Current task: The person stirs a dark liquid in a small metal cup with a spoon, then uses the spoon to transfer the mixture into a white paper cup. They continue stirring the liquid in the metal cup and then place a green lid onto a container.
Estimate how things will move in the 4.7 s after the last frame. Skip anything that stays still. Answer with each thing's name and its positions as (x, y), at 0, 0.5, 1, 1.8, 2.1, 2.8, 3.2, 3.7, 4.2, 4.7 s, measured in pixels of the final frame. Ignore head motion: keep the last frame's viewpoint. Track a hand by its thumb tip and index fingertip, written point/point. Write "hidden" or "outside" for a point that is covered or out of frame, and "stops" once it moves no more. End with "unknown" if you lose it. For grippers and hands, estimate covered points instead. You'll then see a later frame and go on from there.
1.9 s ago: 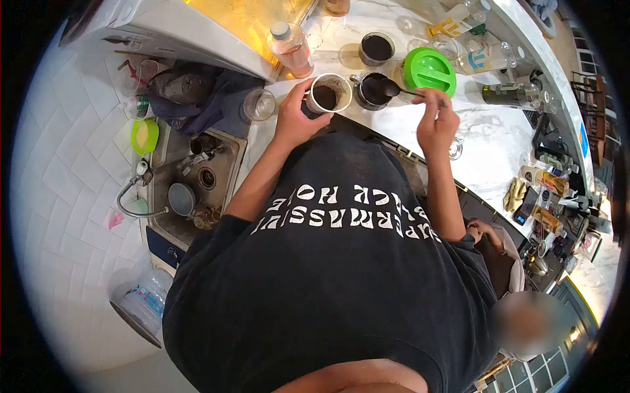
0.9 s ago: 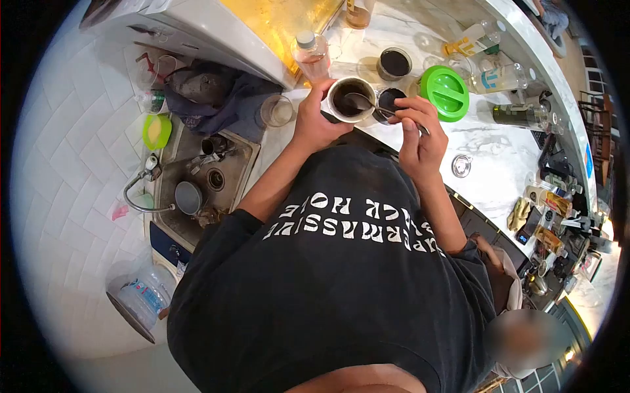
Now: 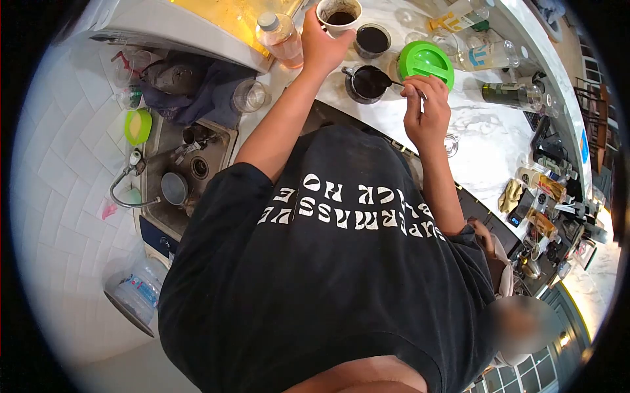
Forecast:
white paper cup: (339, 14) (333, 30) (334, 37) stops
left hand: (352, 31)/(326, 6) (347, 44)/(320, 25) (341, 56)/(316, 37) (319, 88)/(317, 73) (325, 96)/(318, 74) (328, 96)/(317, 70) stops
right hand: (403, 86)/(405, 84) (411, 74)/(409, 74) (414, 83)/(413, 80) (423, 79)/(417, 76) (413, 76)/(407, 74) (400, 73)/(397, 72) (398, 71)/(395, 71) (418, 80)/(413, 78) (416, 82)/(412, 81) (412, 86)/(409, 84)

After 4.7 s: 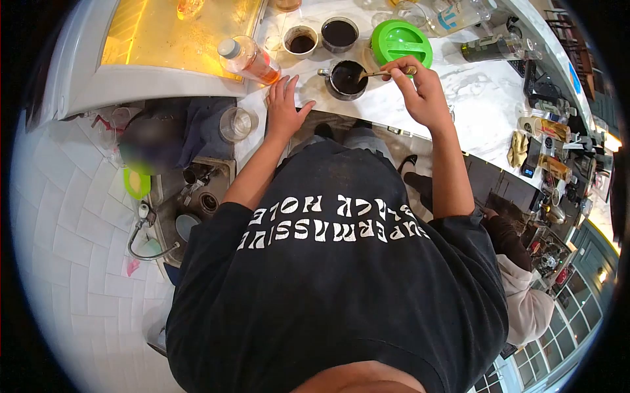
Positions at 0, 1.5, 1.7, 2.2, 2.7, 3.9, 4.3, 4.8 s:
long metal spoon: (382, 73) (379, 67) (374, 62) (368, 65) (370, 74) (361, 95) (365, 93) (364, 87)
left hand: (313, 103)/(296, 77) (316, 102)/(309, 71) stops
right hand: (391, 71)/(388, 70) (392, 66)/(387, 64) (384, 62)/(379, 60) (376, 67)/(374, 61) (378, 80)/(375, 75) (370, 111)/(365, 100) (374, 106)/(368, 97) (376, 103)/(370, 93)

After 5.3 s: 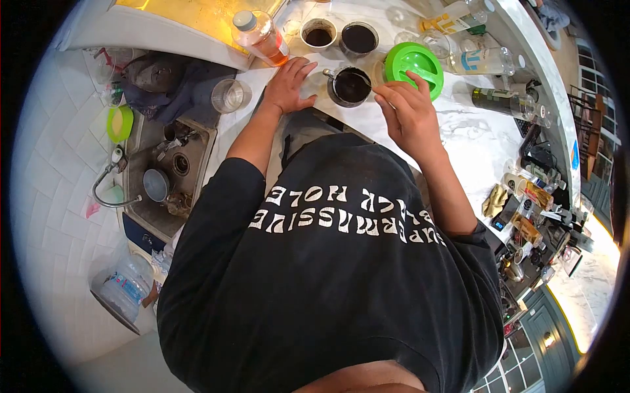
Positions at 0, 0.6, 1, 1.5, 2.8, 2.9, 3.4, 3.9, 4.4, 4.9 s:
long metal spoon: (371, 89) (358, 94) (359, 93) (367, 94) (365, 97) (370, 97) (392, 90) (341, 26) (336, 21) (336, 21)
left hand: (313, 97)/(316, 63) (313, 97)/(316, 63) (314, 97)/(316, 63) (314, 97)/(316, 64) (314, 96)/(316, 63) (314, 96)/(317, 63) (314, 99)/(311, 69) (302, 104)/(280, 83) (308, 109)/(287, 86) (314, 103)/(297, 77)
right hand: (375, 100)/(375, 89) (365, 110)/(361, 98) (366, 111)/(363, 99) (373, 114)/(369, 100) (378, 117)/(368, 104) (382, 121)/(373, 108) (410, 109)/(406, 98) (353, 22)/(350, 18) (361, 33)/(366, 20) (443, 76)/(448, 71)

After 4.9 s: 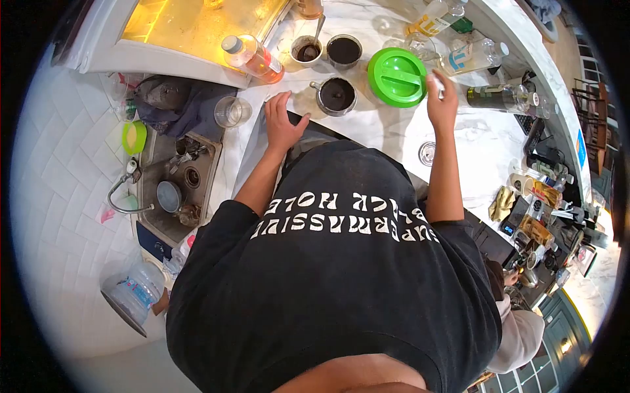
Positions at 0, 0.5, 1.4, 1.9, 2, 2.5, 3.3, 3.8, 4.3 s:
plastic pitcher with green lid: (398, 78) (410, 91) (377, 101) (371, 99) (371, 99) (381, 97) (382, 97) (376, 95) (378, 93)
right hand: (428, 76)/(434, 71) (445, 90)/(442, 107) (402, 81)/(438, 100) (388, 78)/(429, 91) (387, 77)/(429, 91) (409, 74)/(443, 97) (395, 74)/(436, 92) (383, 71)/(424, 83) (384, 70)/(426, 81)

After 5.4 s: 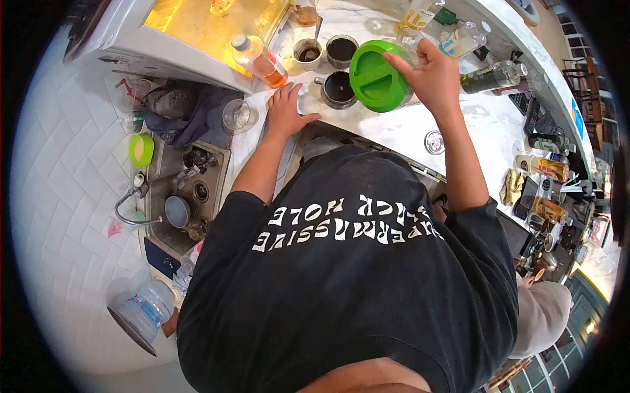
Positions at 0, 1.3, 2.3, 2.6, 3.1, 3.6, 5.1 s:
long metal spoon: (316, 35) (316, 35) (315, 36) (313, 42) (370, 25) (348, 80) (352, 88)
plastic pitcher with green lid: (383, 76) (410, 84) (398, 72) stops
left hand: (318, 115)/(298, 84) (316, 117)/(293, 89) (334, 122)/(296, 86) (332, 121)/(293, 89) (343, 116)/(308, 82) (351, 107)/(322, 79) (346, 105)/(325, 80)
right hand: (385, 57)/(424, 67) (442, 84)/(443, 105) (308, 26)/(324, 16) (307, 33)/(309, 31) (395, 18)/(387, 16) (360, 89)/(354, 82) (361, 99)/(357, 91)

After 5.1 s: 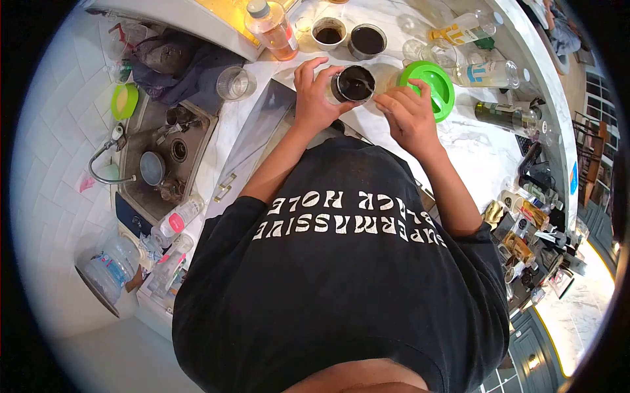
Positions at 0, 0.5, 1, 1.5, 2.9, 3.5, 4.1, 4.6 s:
long metal spoon: (372, 92) (374, 94) (371, 96) (374, 105) (376, 96) (361, 95) (366, 93) (366, 98)
right hand: (378, 106)/(377, 99) (383, 109)/(378, 102) (383, 118)/(376, 109) (384, 127)/(378, 119) (382, 114)/(383, 104) (356, 115)/(360, 104) (362, 114)/(366, 102) (368, 122)/(366, 108)

